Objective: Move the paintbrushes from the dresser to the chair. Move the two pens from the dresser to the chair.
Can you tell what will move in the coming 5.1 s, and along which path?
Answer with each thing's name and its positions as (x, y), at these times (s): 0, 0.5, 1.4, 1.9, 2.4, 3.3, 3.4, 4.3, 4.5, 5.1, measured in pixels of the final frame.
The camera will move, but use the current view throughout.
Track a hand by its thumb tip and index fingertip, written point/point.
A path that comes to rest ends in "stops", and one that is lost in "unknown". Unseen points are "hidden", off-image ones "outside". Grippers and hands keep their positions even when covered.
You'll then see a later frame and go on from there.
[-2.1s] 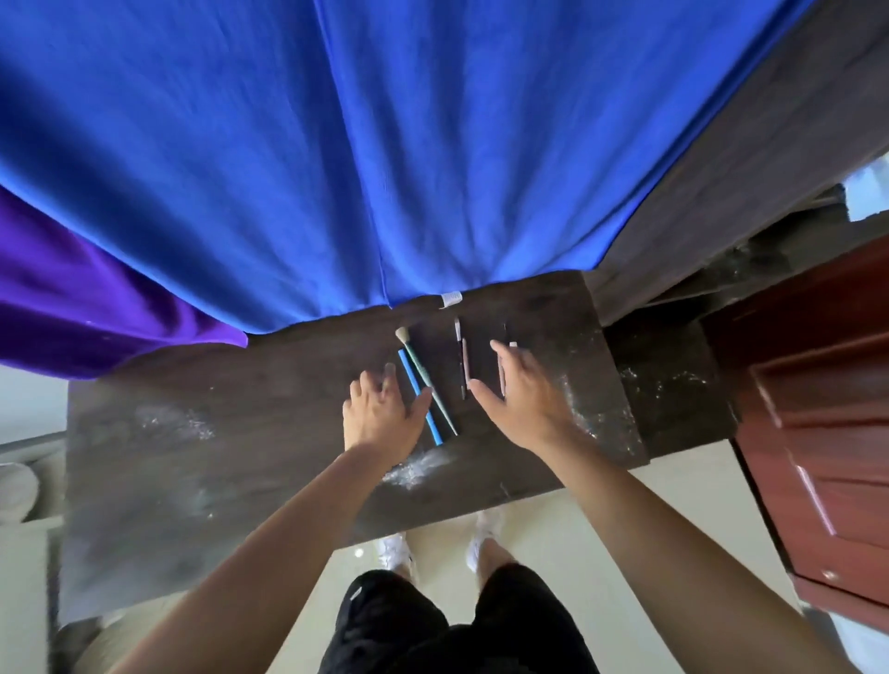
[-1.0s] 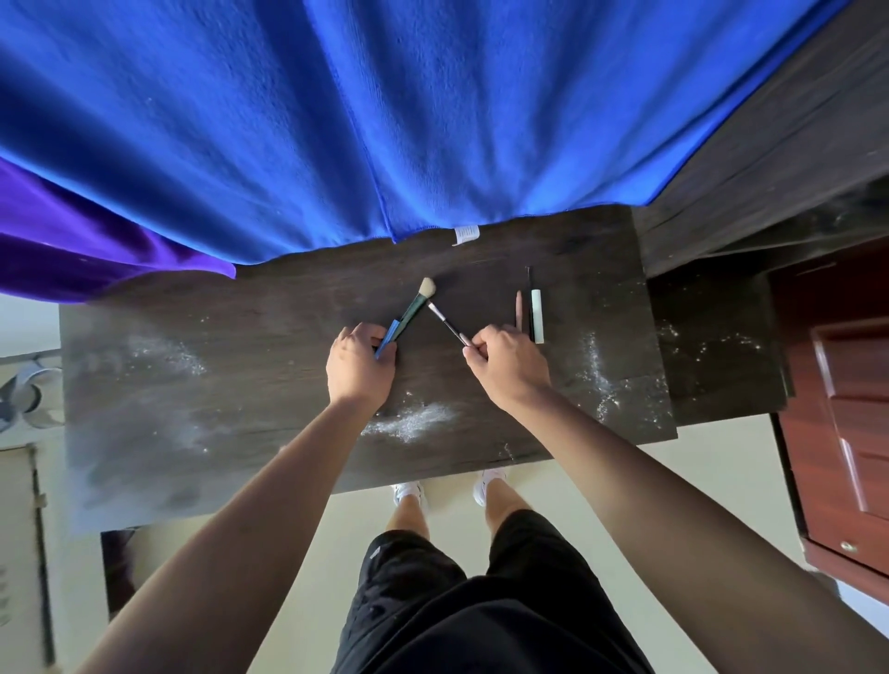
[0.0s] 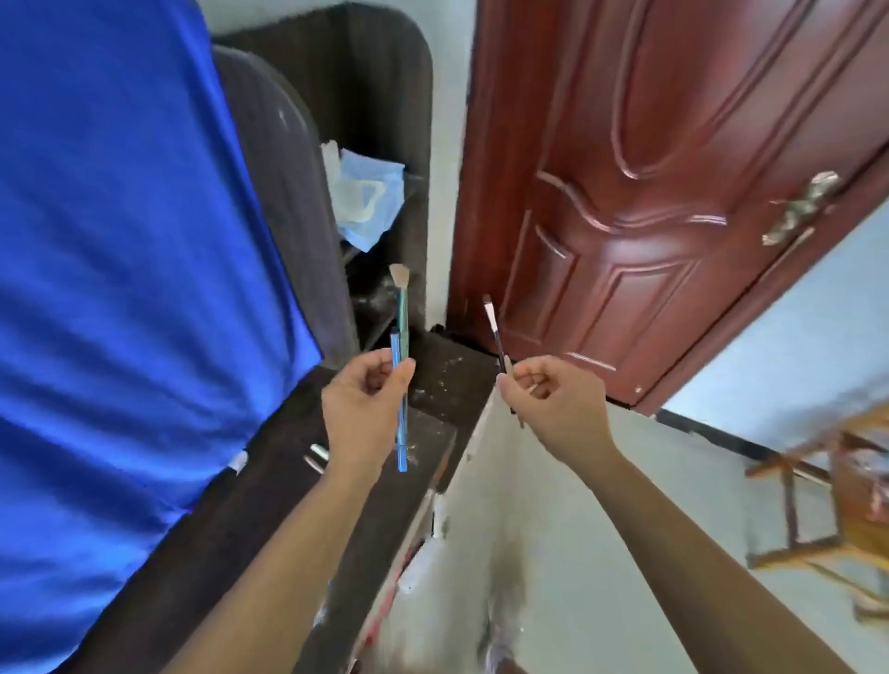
green brush and blue pen bunch: (401, 364) (847, 465) outside outside outside (853, 534) (860, 546) (860, 546) hidden hidden
thin black brush and pink pencil bunch: (503, 360) outside outside outside outside outside outside hidden hidden hidden
left hand: (406, 361)/(403, 358) outside outside outside outside outside outside outside outside (736, 612)/(668, 611)
right hand: (500, 378)/(509, 384) outside outside outside outside outside outside outside outside (718, 455)/(673, 377)

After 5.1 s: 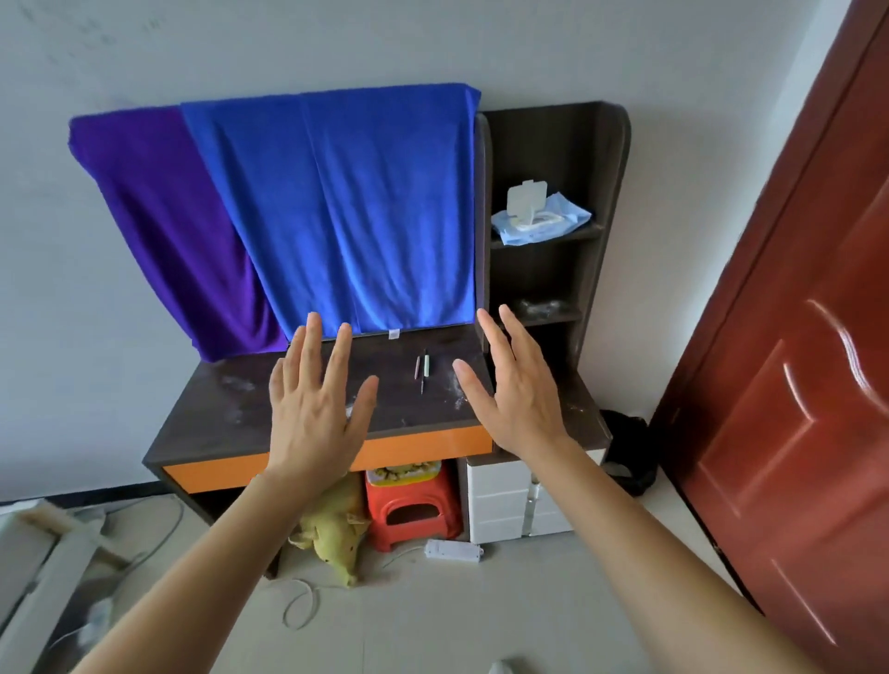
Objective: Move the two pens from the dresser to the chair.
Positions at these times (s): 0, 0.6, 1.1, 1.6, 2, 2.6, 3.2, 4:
short pinkish-brown pen: (417, 367) (417, 367) (417, 367) (417, 367) (419, 365) (406, 326) (464, 295) outside
mint green pen with thin black stick: (425, 367) (425, 367) (425, 367) (430, 362) (457, 369) (456, 331) (509, 331) hidden
left hand: (369, 381)/(343, 333) (363, 291)/(349, 273) (374, 337)/(368, 320) (392, 377)/(382, 370) (421, 365)/(417, 364) (406, 326)/(403, 328) (471, 308)/(474, 307) outside
right hand: (461, 361)/(484, 313) (432, 267)/(448, 246) (431, 323)/(446, 312) (431, 363)/(435, 362) (454, 372)/(459, 377) (451, 335)/(458, 341) (504, 341)/(512, 354) unknown

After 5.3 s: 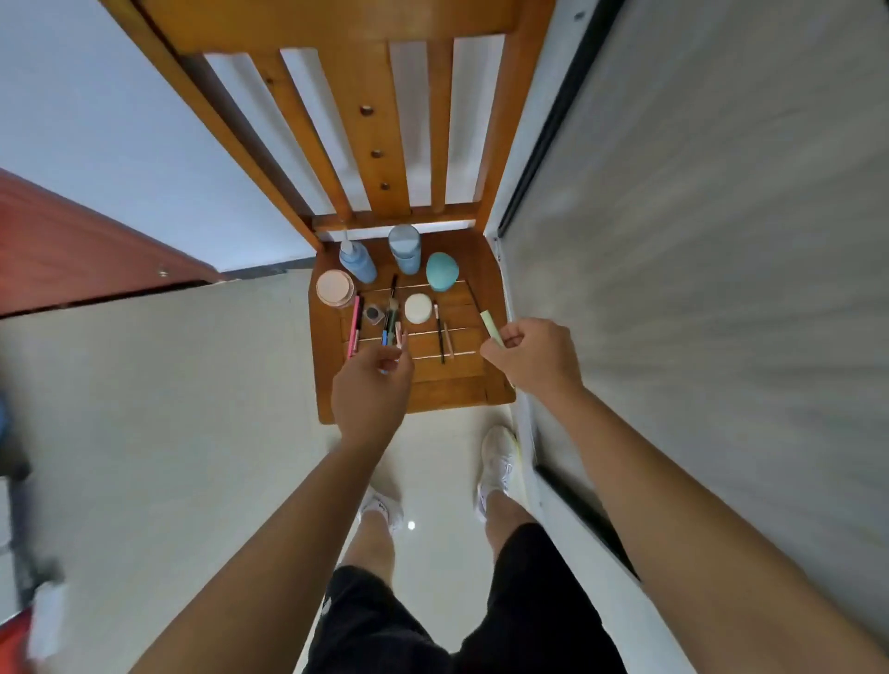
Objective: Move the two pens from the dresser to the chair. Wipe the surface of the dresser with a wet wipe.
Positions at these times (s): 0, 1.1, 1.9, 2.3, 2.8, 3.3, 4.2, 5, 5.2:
short pinkish-brown pen: (403, 347) (418, 350) (406, 522) hidden hidden hidden hidden hidden hidden
mint green pen with thin black stick: (492, 328) (463, 327) (484, 478) hidden hidden hidden hidden hidden hidden
right hand: (479, 339)/(493, 343) (459, 338)/(471, 331) outside unknown

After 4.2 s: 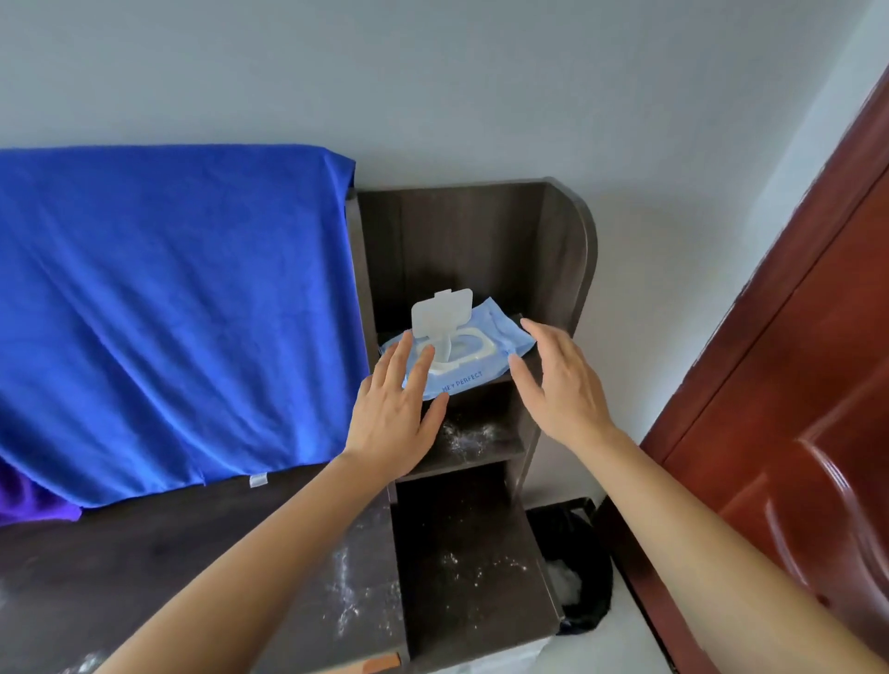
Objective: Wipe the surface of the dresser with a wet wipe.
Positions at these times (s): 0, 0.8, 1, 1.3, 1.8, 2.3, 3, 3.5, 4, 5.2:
left hand: (441, 397)/(427, 351) (470, 354)/(444, 331) (448, 361)/(444, 322) (437, 374)/(438, 356) (438, 371)/(436, 354) (434, 368)/(433, 354) (431, 367)/(428, 356) (432, 364)/(423, 345) (431, 362)/(426, 347) (424, 383)/(440, 339)
right hand: (515, 356)/(526, 322) (489, 352)/(491, 338) (489, 351)/(491, 337) (486, 353)/(482, 339) (467, 353)/(465, 346) (454, 347)/(460, 346) (461, 355)/(459, 351) (459, 352)/(455, 346) (456, 339)/(458, 339) (463, 351)/(463, 354)

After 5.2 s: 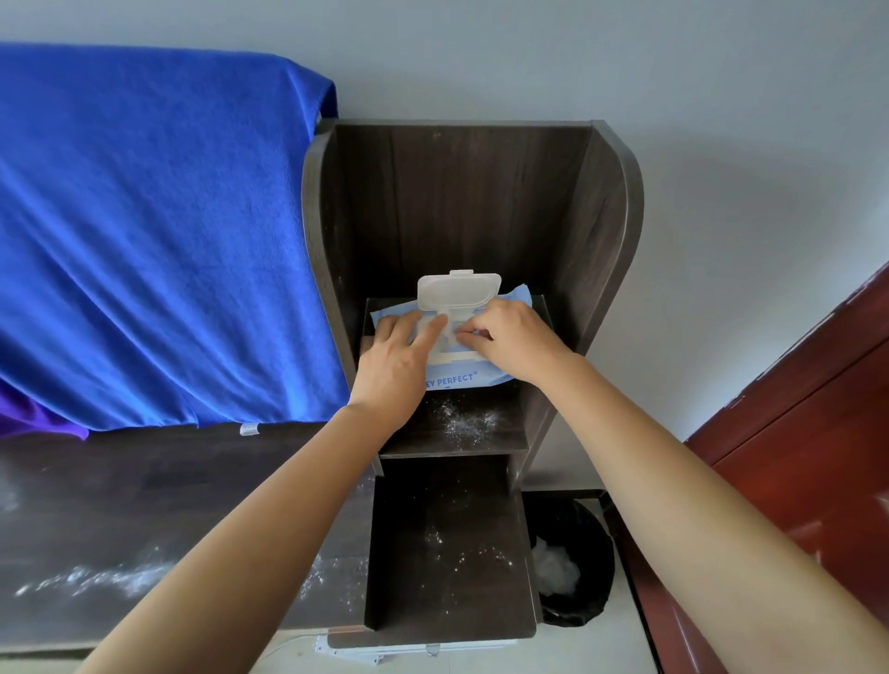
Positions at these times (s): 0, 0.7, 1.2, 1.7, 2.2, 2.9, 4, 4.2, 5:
left hand: (407, 368)/(434, 319) (402, 370)/(439, 316) (403, 367)/(412, 320) (405, 359)/(429, 300) (403, 365)/(415, 328) (404, 368)/(413, 318) (401, 366)/(420, 317) (398, 367)/(415, 312) (403, 365)/(414, 308)
right hand: (459, 336)/(461, 339) (454, 328)/(460, 331) (491, 352)/(450, 316) (469, 336)/(455, 319) (475, 325)/(478, 335) (472, 328)/(483, 335) (470, 333)/(482, 339) (471, 337)/(487, 346) (462, 334)/(465, 339)

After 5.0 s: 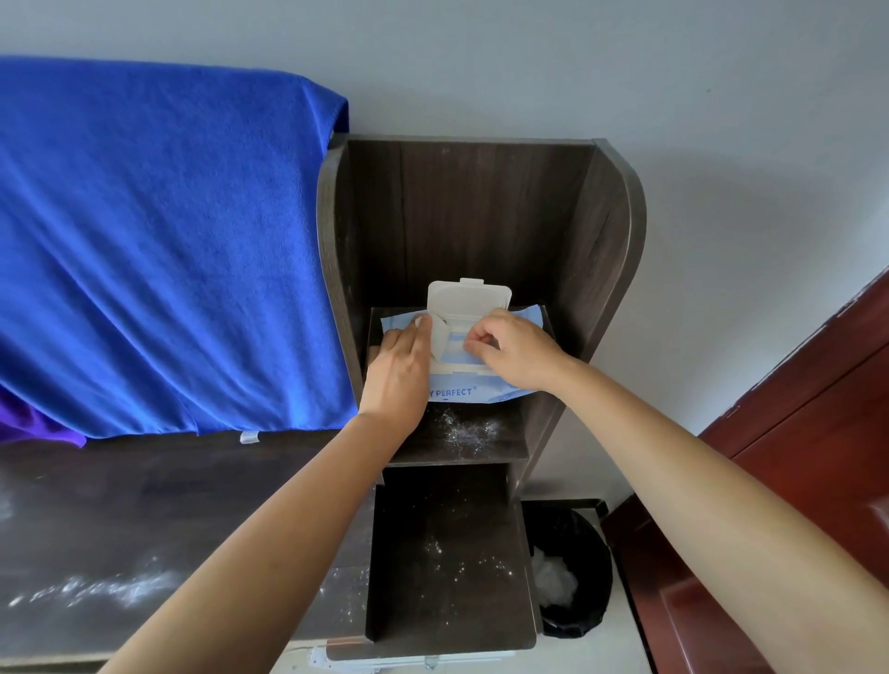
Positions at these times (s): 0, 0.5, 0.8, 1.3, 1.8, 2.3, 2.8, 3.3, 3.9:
white wet wipe: hidden (462, 339) (461, 334) (459, 339) (477, 304) (480, 304) (485, 308) (519, 304) (357, 515)
left hand: (407, 374)/(419, 317) (405, 371)/(413, 314) (404, 368)/(411, 314) (404, 367)/(411, 314) (406, 372)/(409, 314) (408, 374)/(409, 317) (409, 371)/(409, 315) (391, 369)/(399, 314) (227, 543)/(227, 499)
right hand: (466, 343)/(469, 348) (475, 325)/(470, 328) (471, 333)/(471, 330) (469, 334)/(477, 353) (503, 271)/(507, 296) (517, 310)/(512, 320) (488, 342)/(513, 344) (546, 281)/(532, 305) (350, 488)/(355, 524)

